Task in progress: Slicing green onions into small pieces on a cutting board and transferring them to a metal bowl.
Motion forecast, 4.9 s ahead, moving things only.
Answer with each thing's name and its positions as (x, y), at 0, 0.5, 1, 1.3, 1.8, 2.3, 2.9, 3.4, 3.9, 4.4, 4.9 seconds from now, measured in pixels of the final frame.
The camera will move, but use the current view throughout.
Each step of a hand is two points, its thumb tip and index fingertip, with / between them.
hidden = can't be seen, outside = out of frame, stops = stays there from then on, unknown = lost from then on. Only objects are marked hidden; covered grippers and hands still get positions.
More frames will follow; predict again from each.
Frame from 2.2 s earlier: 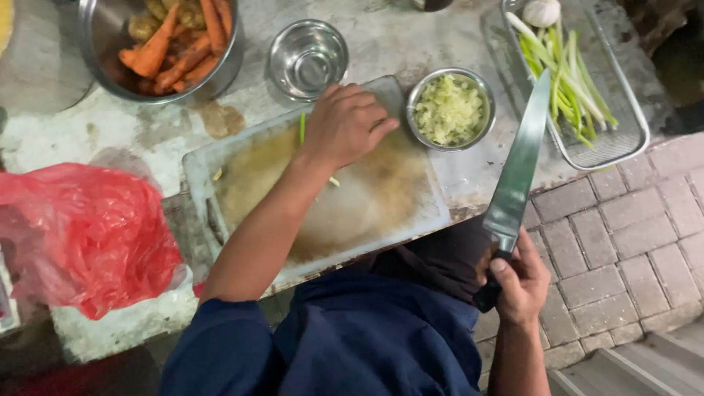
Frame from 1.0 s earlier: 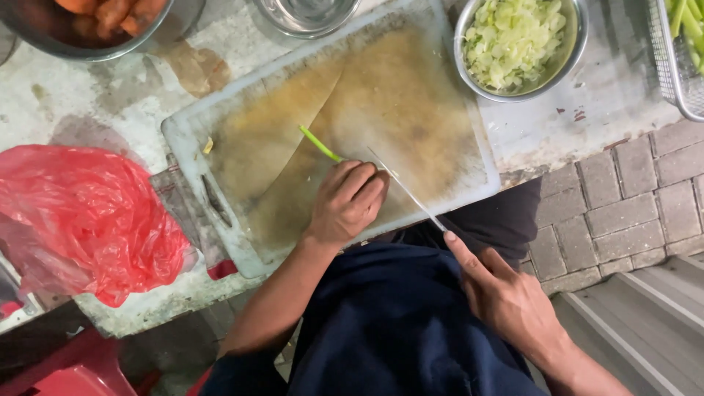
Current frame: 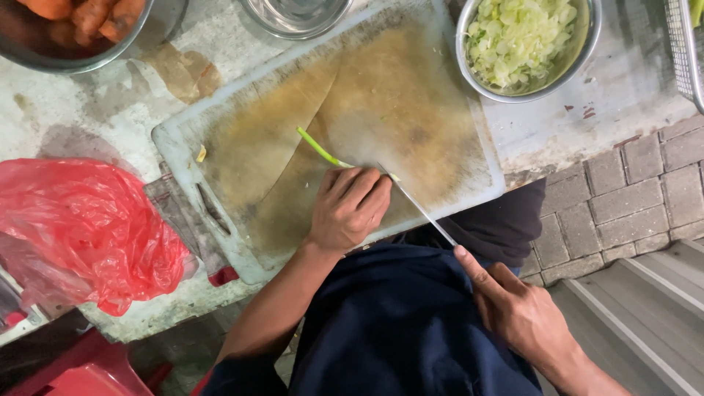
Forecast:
large kitchen knife with black handle: (435, 223) (411, 196) (437, 230) (438, 232) (431, 223) (438, 233) (406, 203) (449, 226) (435, 234) (416, 216) (444, 226)
green onion stalk: (337, 162) (340, 167) (342, 168) (340, 168) (341, 166) (343, 169) (341, 166) (340, 171) (339, 171) (339, 171) (341, 181)
small pile of pale green onion slices: hidden (409, 179) (409, 179) (409, 179) (409, 179) (409, 179) (409, 179) (419, 178) (426, 180) stops
left hand: (377, 175)/(384, 185) (380, 178)/(383, 188) (382, 178)/(385, 187) (380, 176)/(384, 188) (383, 177)/(384, 188) (382, 180)/(383, 188) (383, 185)/(383, 185) (380, 182)/(380, 193) (378, 182)/(379, 191) (380, 183)/(378, 189) (382, 189)/(383, 197)
right hand: (478, 289)/(462, 251) (457, 263)/(438, 218) (484, 299)/(467, 260) (486, 302)/(470, 261) (475, 289)/(460, 245) (484, 299)/(466, 257) (456, 264)/(431, 224) (490, 296)/(481, 253) (483, 297)/(465, 256) (464, 285)/(445, 241) (491, 295)/(474, 254)

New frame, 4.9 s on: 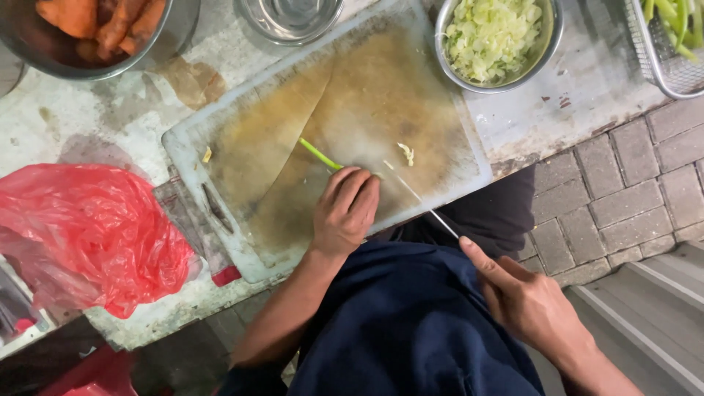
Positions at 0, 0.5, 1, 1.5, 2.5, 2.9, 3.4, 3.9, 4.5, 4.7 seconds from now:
large kitchen knife with black handle: (437, 217) (433, 225) (433, 222) (430, 222) (442, 207) (428, 224) (400, 204) (444, 200) (474, 196) (515, 180)
green onion stalk: (333, 165) (336, 160) (333, 158) (333, 165) (330, 167) (332, 166) (333, 165) (329, 166) (337, 190) (337, 190)
left hand: (373, 175)/(375, 183) (373, 174)/(376, 181) (372, 172)/(371, 183) (368, 176)/(373, 184) (370, 178)/(370, 182) (366, 176)/(370, 182) (363, 178)/(369, 184) (367, 178)/(369, 187) (454, 207)/(457, 174) (493, 195)/(512, 153)
right hand: (486, 282)/(467, 241) (484, 289)/(463, 248) (486, 284)/(464, 243) (481, 284)/(460, 246) (490, 274)/(470, 233) (477, 287)/(457, 245) (451, 266)/(428, 223) (490, 267)/(469, 222) (517, 249)/(492, 230) (548, 238)/(531, 220)

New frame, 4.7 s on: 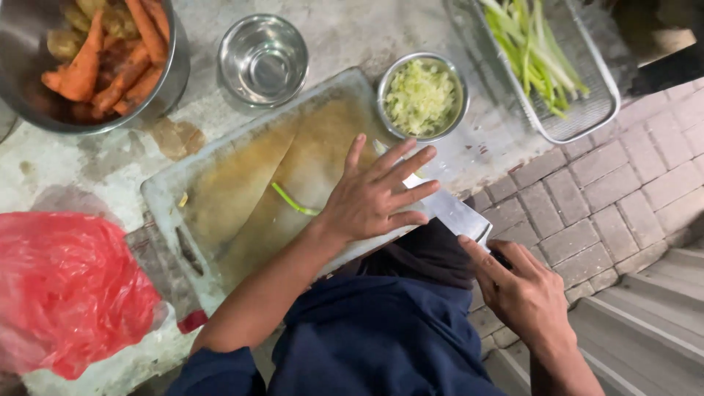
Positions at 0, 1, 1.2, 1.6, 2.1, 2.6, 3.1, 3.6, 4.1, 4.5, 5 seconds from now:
large kitchen knife with black handle: (449, 209) (436, 247) (418, 246) (401, 247) (444, 222) (462, 217) (386, 241) (368, 245) (365, 255) (378, 267) (346, 234)
green onion stalk: (299, 207) (299, 207) (299, 207) (299, 207) (299, 207) (299, 207) (276, 209) (285, 199) (292, 187) stops
small pile of pale green onion slices: (355, 185) (355, 185) (362, 197) (362, 198) hidden hidden hidden hidden hidden hidden hidden
left hand: (430, 220)/(440, 185) (352, 194)/(354, 175) (359, 204)/(360, 180) (362, 199)/(366, 182) (422, 140)/(424, 128) (379, 110)/(394, 85) (317, 211)/(314, 227) (325, 217)/(322, 222) (317, 213)/(322, 219) stops
right hand: (482, 256)/(464, 240) (469, 289)/(458, 255) (454, 284)/(439, 253) (434, 283)/(418, 253) (466, 273)/(466, 231) (481, 274)/(485, 232) (422, 283)/(408, 246) (408, 296)/(388, 258) (406, 310)/(387, 274) (419, 320)/(400, 285) (389, 294)/(367, 251)

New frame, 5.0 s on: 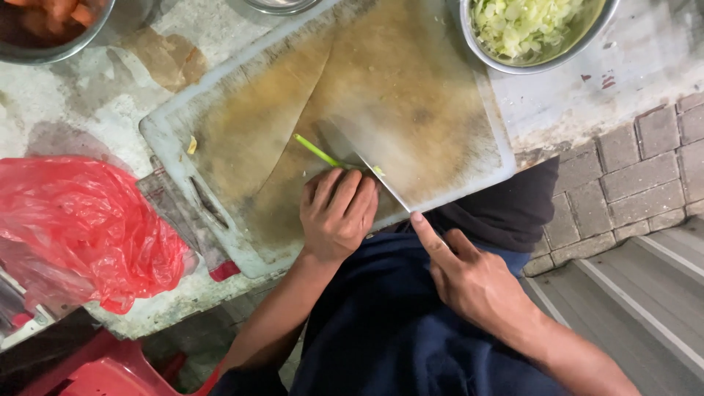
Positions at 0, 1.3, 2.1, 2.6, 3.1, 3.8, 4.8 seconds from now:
large kitchen knife with black handle: (392, 191) (405, 209) (431, 239) (396, 202) (442, 224) (398, 205) (440, 224)
green onion stalk: (331, 162) (336, 175) (332, 180) (335, 180) (330, 183) (331, 176) (360, 184)
small pile of green onion slices: (378, 171) (378, 171) (378, 171) (378, 171) (398, 175) (410, 162) (410, 162)
left hand: (363, 174)/(368, 185) (365, 178)/(368, 184) (358, 173)/(365, 185) (356, 176)/(365, 185) (354, 172)/(364, 185) (352, 171)/(360, 183) (376, 170)/(382, 180)
right hand: (439, 265)/(419, 217) (454, 279)/(434, 234) (479, 303)/(461, 263) (442, 272)/(424, 227) (486, 295)/(471, 254) (445, 273)/(428, 229) (490, 290)/(472, 250)

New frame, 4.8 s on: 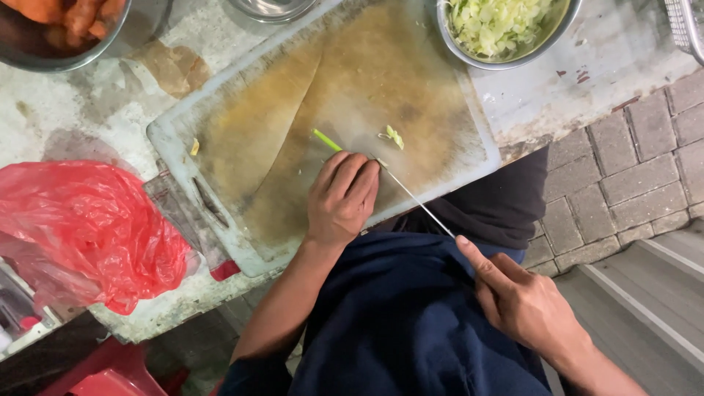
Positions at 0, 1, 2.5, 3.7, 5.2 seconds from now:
large kitchen knife with black handle: (433, 217) (434, 218) (409, 194) (442, 203) (408, 189)
left hand: (367, 160)/(373, 170) (371, 159)/(373, 170) (368, 163)/(370, 168) (348, 150)/(355, 160) (349, 164)/(368, 169)
right hand: (484, 281)/(464, 240) (489, 284)/(467, 243) (460, 264)/(437, 219) (491, 273)/(470, 226) (462, 258)/(439, 211)

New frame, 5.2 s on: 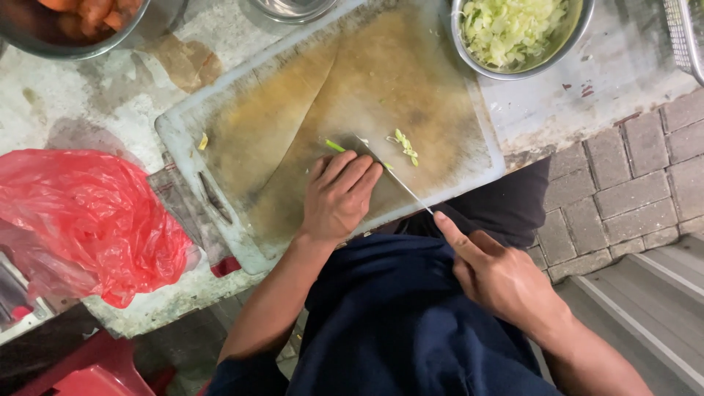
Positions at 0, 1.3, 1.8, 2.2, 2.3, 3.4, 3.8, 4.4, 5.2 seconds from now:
large kitchen knife with black handle: (411, 194) (449, 226) (450, 226) (452, 227) (452, 227) (404, 185) (449, 222) (457, 230) (409, 192)
green onion stalk: (344, 152) (332, 152) stops
left hand: (356, 166)/(374, 172) (367, 165)/(373, 173) (368, 164)/(374, 172) (366, 164)/(372, 172) (367, 163)/(372, 173) (372, 166)/(373, 168) (364, 159)/(370, 171) (368, 164)/(369, 175) (370, 165)/(371, 167)
right hand: (462, 263)/(441, 216) (484, 279)/(479, 238) (480, 274)/(505, 281) (489, 263)/(501, 280) (489, 263)/(504, 281) (439, 213)/(446, 230) (484, 256)/(500, 272) (497, 270)/(515, 287) (445, 222)/(458, 239)

